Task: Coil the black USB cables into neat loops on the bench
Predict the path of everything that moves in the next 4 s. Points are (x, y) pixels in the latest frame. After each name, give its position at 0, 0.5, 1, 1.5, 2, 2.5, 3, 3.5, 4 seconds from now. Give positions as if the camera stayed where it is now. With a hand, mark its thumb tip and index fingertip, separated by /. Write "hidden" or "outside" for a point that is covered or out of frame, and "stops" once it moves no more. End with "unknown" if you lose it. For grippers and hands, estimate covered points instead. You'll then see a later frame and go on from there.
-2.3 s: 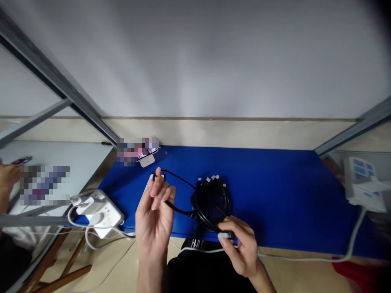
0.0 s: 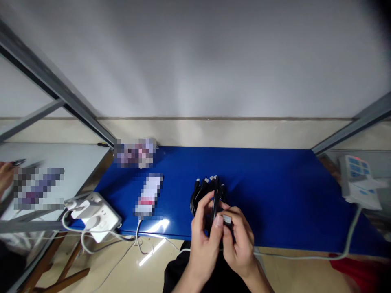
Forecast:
black USB cable: (218, 205) (217, 208) (210, 203) (220, 204) (215, 207) (217, 214) (223, 217) (224, 214) (216, 207)
left hand: (216, 213)/(214, 195) (220, 212)/(218, 219) (213, 209)/(197, 182) (196, 205)/(202, 209) (199, 218)/(197, 195) unknown
right hand: (223, 225)/(218, 217) (230, 216)/(226, 205) (214, 222)/(212, 212) (240, 214)/(235, 215) (235, 226)/(229, 220) (248, 220)/(240, 227) (239, 217)/(223, 205) (251, 217)/(234, 203) (259, 206)/(255, 197)

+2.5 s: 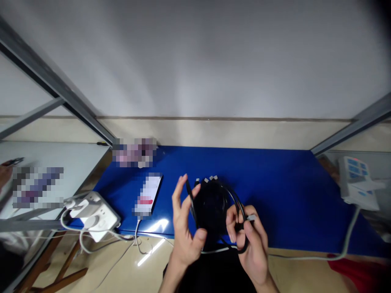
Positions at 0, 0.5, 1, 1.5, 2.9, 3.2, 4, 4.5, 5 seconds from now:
black USB cable: (216, 214) (222, 216) (223, 214) (216, 207) (207, 213) (212, 213) (212, 210) (216, 208) (207, 209)
right hand: (247, 220)/(239, 227) (238, 217)/(223, 205) (250, 217)/(233, 203) (258, 207)/(254, 197) (238, 217)/(246, 200) (237, 225)/(237, 209) (248, 236)/(234, 215) (239, 225)/(237, 203) (226, 231)/(212, 228)

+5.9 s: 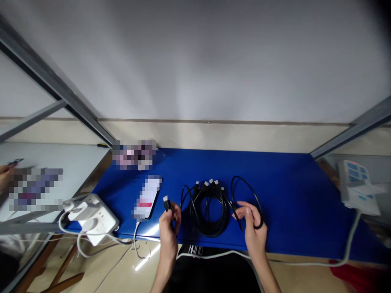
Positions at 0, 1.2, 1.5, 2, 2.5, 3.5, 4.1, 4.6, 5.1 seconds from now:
black USB cable: (217, 208) (213, 213) (217, 218) (213, 215) (210, 211) (211, 215) (205, 214) (211, 208) (221, 207)
left hand: (172, 204)/(178, 221) (172, 219)/(174, 240) (161, 227)/(177, 206) (140, 197)/(164, 183) (170, 199)/(183, 187) (188, 228)/(178, 194) (144, 220)/(154, 200) (167, 202)/(177, 180) (213, 197)/(217, 179)
right hand: (247, 208)/(240, 207) (246, 227)/(242, 217) (246, 241)/(258, 205) (295, 213)/(265, 184) (245, 204)/(240, 188) (233, 211)/(238, 191) (293, 215)/(264, 188) (292, 207)/(253, 178) (220, 203)/(227, 176)

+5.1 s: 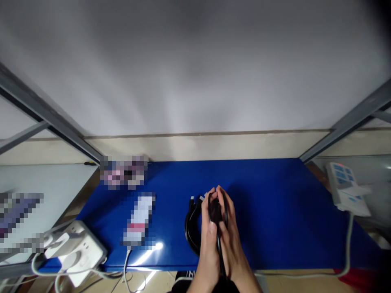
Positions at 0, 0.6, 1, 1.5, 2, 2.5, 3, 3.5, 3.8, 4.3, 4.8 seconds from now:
black USB cable: (218, 228) (208, 229) (200, 225) (206, 233) (211, 233) (212, 235) (207, 230) (199, 224) (200, 212) (210, 233) (214, 238)
left hand: (209, 218)/(212, 195) (183, 210)/(193, 200) (201, 224)/(197, 200) (193, 223)/(192, 201) (187, 210)/(198, 201) (193, 208)/(197, 225) (188, 210)/(192, 213) (175, 210)/(175, 230) (173, 208)/(177, 231) (187, 211)/(198, 225) (192, 213)/(198, 212)
right hand: (217, 222)/(222, 192) (216, 235)/(231, 198) (193, 247)/(196, 207) (225, 222)/(220, 203) (230, 206)/(216, 202) (225, 206)/(217, 201) (225, 210)/(215, 205) (221, 220)/(224, 204) (214, 236)/(214, 213) (228, 224)/(222, 231) (241, 220)/(224, 217)

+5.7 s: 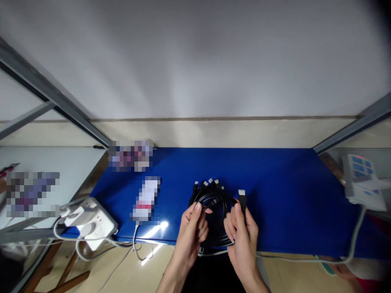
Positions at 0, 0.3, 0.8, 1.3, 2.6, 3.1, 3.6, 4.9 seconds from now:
black USB cable: (219, 218) (218, 221) (216, 226) (216, 225) (211, 228) (214, 225) (209, 226) (216, 225)
left hand: (201, 202)/(209, 214) (203, 206)/(208, 218) (208, 208)/(207, 206) (208, 211)/(199, 222) (184, 203)/(192, 200) (191, 199)/(200, 197) (183, 199)/(190, 197) (209, 205)/(206, 203)
right hand: (237, 205)/(236, 223) (236, 206)/(229, 199) (239, 208)/(230, 201) (238, 206)/(227, 199) (228, 210)/(215, 209) (227, 210)/(223, 212) (229, 218)/(225, 209) (234, 201)/(226, 210)

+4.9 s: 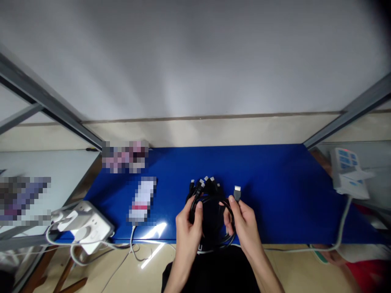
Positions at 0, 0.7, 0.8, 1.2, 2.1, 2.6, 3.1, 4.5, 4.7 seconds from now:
black USB cable: (213, 221) (209, 212) (210, 212) (215, 213) (212, 216) (217, 213) (213, 186) (227, 168) (227, 168)
left hand: (205, 202)/(202, 200) (185, 197)/(194, 192) (188, 197)/(198, 198) (194, 198)/(195, 193) (190, 198)/(196, 197) (194, 204)/(195, 192) (200, 178)/(198, 171) (194, 167)/(194, 170) (193, 192)/(189, 191)
right hand: (229, 197)/(222, 206) (228, 202)/(224, 191) (229, 201)/(223, 195) (232, 199)/(224, 192) (232, 200)/(223, 194) (240, 200)/(231, 192) (229, 192)/(229, 180) (239, 180)/(236, 177) (221, 202)/(224, 192)

